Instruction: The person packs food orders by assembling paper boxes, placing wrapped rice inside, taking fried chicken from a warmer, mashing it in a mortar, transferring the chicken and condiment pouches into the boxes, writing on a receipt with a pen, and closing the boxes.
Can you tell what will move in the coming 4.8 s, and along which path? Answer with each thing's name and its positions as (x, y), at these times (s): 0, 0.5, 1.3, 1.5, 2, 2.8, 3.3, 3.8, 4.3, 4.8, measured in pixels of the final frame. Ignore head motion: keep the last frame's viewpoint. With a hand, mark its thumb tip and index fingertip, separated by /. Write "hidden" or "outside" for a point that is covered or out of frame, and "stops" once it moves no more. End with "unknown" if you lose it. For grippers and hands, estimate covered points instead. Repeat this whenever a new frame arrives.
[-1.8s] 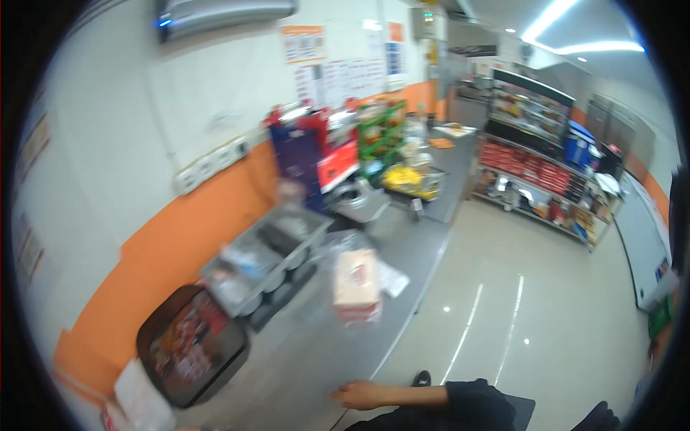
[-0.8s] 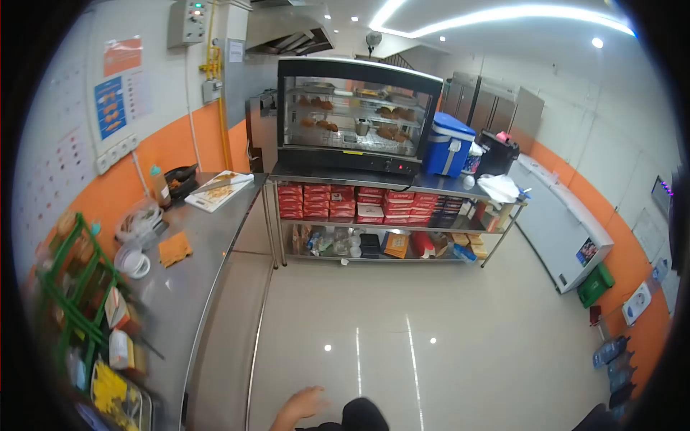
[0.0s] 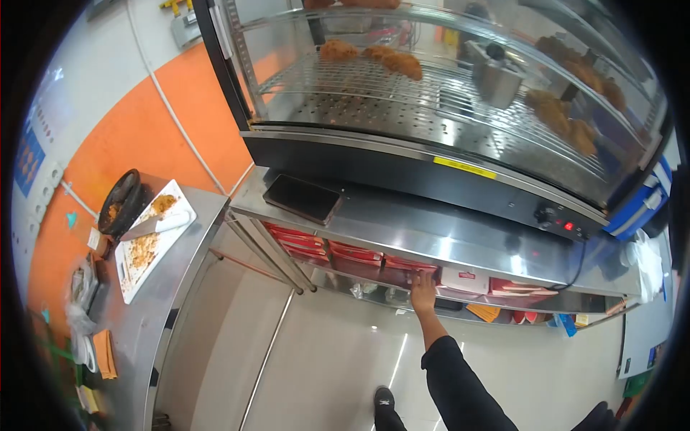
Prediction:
large red paper food box: hidden hidden hidden hidden hidden outside hidden (95, 420) (105, 401) (102, 398)
small red paper food box: hidden hidden hidden hidden hidden (114, 346) (98, 338) (98, 338) (97, 342) hidden
left hand: (358, 403)/(347, 388) (338, 390)/(324, 379) unknown
right hand: (413, 283)/(414, 270) (321, 263)/(313, 247) (322, 249)/(323, 238) (359, 243)/(362, 235) (361, 250)/(361, 241) (128, 380)/(121, 374) unknown

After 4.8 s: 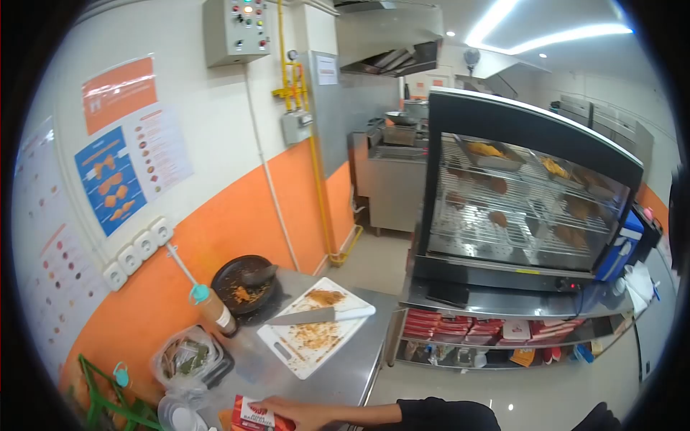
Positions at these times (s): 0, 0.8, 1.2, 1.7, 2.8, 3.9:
small red paper food box: (259, 416) (275, 418) (254, 427) hidden hidden hidden
left hand: (263, 421)/(237, 422) outside unknown
right hand: outside/(257, 396) (279, 405)/(261, 398) outside/(220, 430) unknown

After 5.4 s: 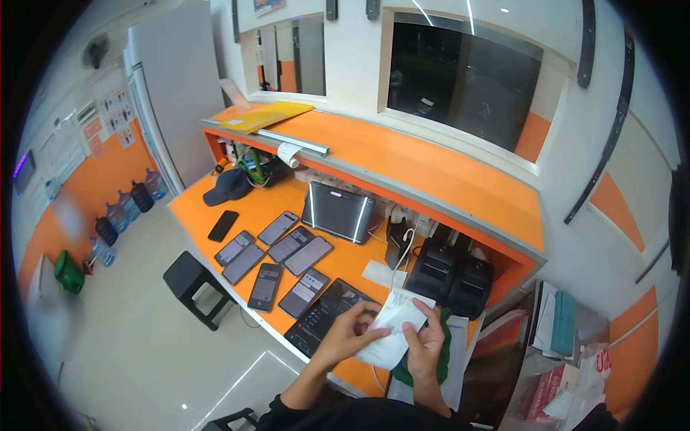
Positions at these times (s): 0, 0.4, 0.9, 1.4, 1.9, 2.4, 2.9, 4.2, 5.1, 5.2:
long receipt with pink edge: (390, 334) (288, 307) (249, 257) (259, 216) (229, 207) (238, 206) (274, 177) (299, 161) (285, 169) (286, 171)
short white receipt slip: hidden hidden (277, 266) (313, 219) (279, 149) hidden hidden hidden hidden hidden
left hand: (386, 332)/(380, 312) (300, 294)/(300, 297) (280, 245)/(283, 250) (268, 203)/(270, 205) (231, 194)/(233, 191) (241, 191)/(242, 188) (273, 160)/(275, 156) (295, 151)/(293, 148) (279, 191)/(273, 177) (278, 193)/(272, 179)
right hand: (402, 323)/(413, 302) (321, 293)/(319, 263) (280, 251)/(282, 250) (325, 215)/(328, 218) (283, 164)/(284, 152) (288, 162)/(290, 145) (307, 152)/(311, 131) (303, 169)/(305, 150) stops

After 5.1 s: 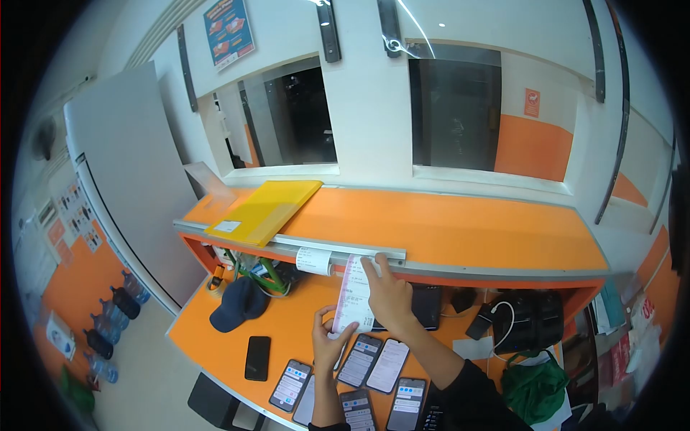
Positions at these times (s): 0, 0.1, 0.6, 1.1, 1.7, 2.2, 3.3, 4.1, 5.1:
long receipt with pink edge: (355, 294) (356, 296) (355, 293) (352, 288) (361, 286) (368, 266) stops
short white receipt slip: hidden hidden hidden hidden hidden (428, 354) (408, 338) (338, 354) (339, 358)
left hand: (356, 324)/(335, 306) (356, 327)/(336, 308) (358, 324)/(340, 310) (356, 317)/(340, 305) (359, 314)/(343, 303) (367, 319)/(356, 309) (396, 360)/(396, 359) (337, 356)/(339, 351) (336, 357)/(340, 355)
right hand: (375, 284)/(368, 260) (379, 287)/(370, 262) (378, 288)/(375, 261) (375, 287)/(370, 259) (406, 295)/(398, 261) (428, 355)/(424, 325) (418, 312)/(425, 277) (331, 271)/(327, 249) (333, 264)/(326, 249)

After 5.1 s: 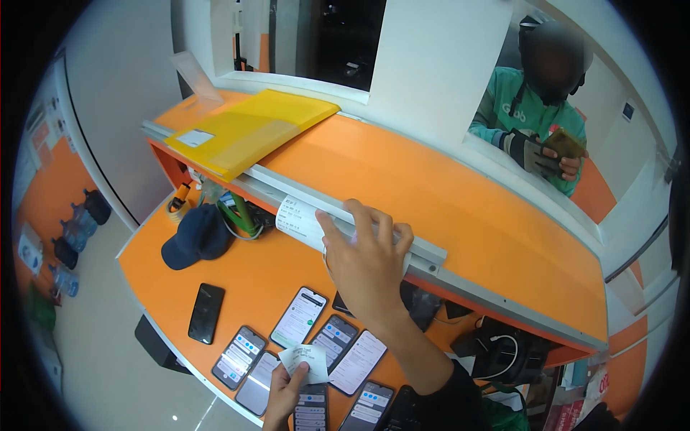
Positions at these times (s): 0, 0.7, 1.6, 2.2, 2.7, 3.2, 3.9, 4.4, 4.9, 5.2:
short white receipt slip: (305, 362) (388, 383) outside outside outside outside hidden hidden hidden hidden
left hand: (302, 361)/(307, 355) (409, 403)/(410, 391) outside outside outside outside unknown
right hand: (333, 243)/(328, 216) outside outside unknown

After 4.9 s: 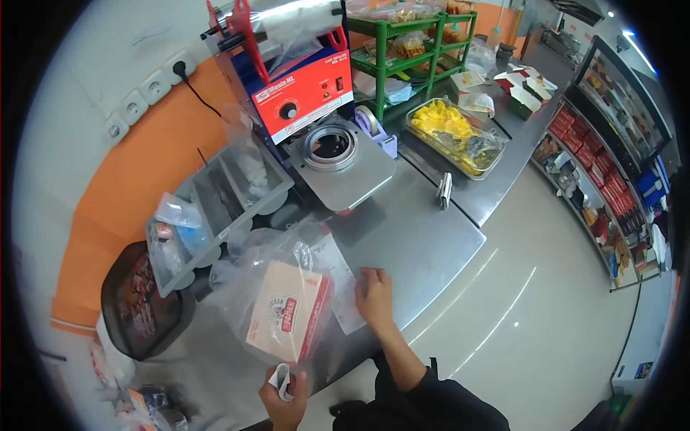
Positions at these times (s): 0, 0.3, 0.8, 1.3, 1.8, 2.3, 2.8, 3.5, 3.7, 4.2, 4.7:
short white receipt slip: (281, 380) (278, 387) outside hidden hidden hidden hidden hidden hidden hidden (498, 411)
long white order receipt: (342, 286) (341, 299) (200, 421) hidden hidden hidden hidden hidden hidden hidden hidden
left hand: (299, 374)/(290, 366) (295, 381)/(287, 375) outside unknown
right hand: (357, 280)/(361, 268) (338, 262)/(345, 253) outside/(187, 425) unknown

